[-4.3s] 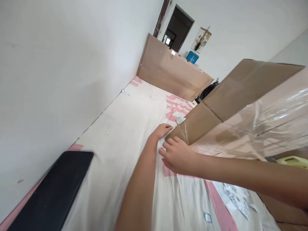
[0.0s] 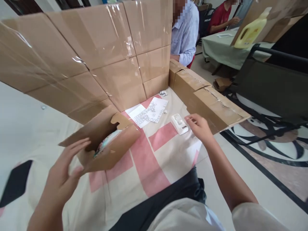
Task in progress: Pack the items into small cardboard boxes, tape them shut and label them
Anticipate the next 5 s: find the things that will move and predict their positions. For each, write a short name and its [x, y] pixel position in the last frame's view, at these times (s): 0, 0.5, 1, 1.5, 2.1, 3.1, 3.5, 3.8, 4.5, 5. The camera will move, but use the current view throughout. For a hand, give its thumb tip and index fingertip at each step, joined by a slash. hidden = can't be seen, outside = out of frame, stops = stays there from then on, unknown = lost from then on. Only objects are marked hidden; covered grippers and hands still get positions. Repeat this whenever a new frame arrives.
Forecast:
small cardboard box: [103, 142] [115, 141] [105, 147] [105, 147] [105, 147] [113, 141] [115, 142] [114, 142] [240, 184] [242, 135]
strip of clear tape: hidden hidden hidden [187, 134] [190, 134] [111, 137] [113, 130] [114, 131] hidden hidden
left hand: [82, 161]/[87, 143] [117, 147]/[118, 135] [186, 132]/[181, 111] [187, 132]/[180, 111] [186, 126]/[177, 110] unknown
right hand: [184, 118]/[182, 120] [184, 123]/[185, 127] [180, 125]/[185, 127] [188, 132]/[192, 136] [193, 135]/[195, 140] [116, 128]/[108, 120] [118, 129]/[113, 123] [119, 132]/[114, 117] [282, 229]/[300, 197] [252, 159]/[277, 147]

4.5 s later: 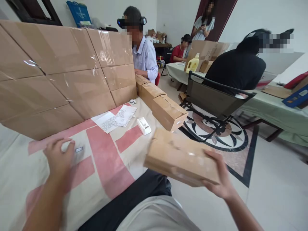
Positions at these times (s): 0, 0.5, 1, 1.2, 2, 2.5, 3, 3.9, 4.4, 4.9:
small cardboard box: [182, 159] [186, 127] [175, 118] [175, 118] [172, 111] stops
left hand: [78, 143]/[76, 143] [78, 145]/[77, 146] [79, 147]/[77, 146] [77, 147]/[76, 146] outside/[7, 155] [9, 151]/[19, 148] [12, 151]/[19, 149] [7, 150]/[14, 151] [6, 150]/[13, 150] [10, 149]/[14, 149]
right hand: [199, 177]/[204, 152] [190, 140]/[202, 130] [175, 127]/[188, 118] [174, 130]/[194, 117] [31, 165]/[31, 161] outside outside outside [11, 113]/[23, 107] [32, 119]/[35, 114]

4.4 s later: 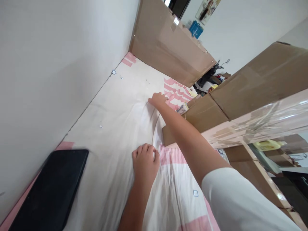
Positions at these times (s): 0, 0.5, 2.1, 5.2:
right hand: [150, 100]/[154, 98] [150, 110]/[152, 106] [144, 110]/[150, 107] unknown

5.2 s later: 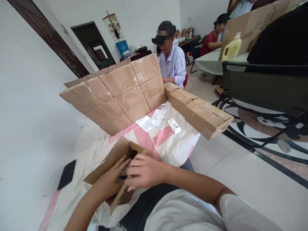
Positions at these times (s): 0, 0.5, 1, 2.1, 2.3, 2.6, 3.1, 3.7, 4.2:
small cardboard box: [117, 173] [120, 174] [114, 172] [114, 172] [114, 172] [114, 172] [115, 167] [117, 165] [119, 168]
strip of clear tape: hidden hidden hidden [182, 131] [175, 134] [149, 162] [95, 188] [101, 172] [106, 167]
right hand: [129, 185]/[131, 182] [176, 124]/[177, 128] [175, 126]/[177, 127] [185, 130]/[187, 135] [177, 135]/[181, 141] [152, 154]/[157, 149] [125, 160]/[121, 141] [125, 160]/[118, 139] [123, 157]/[121, 152]

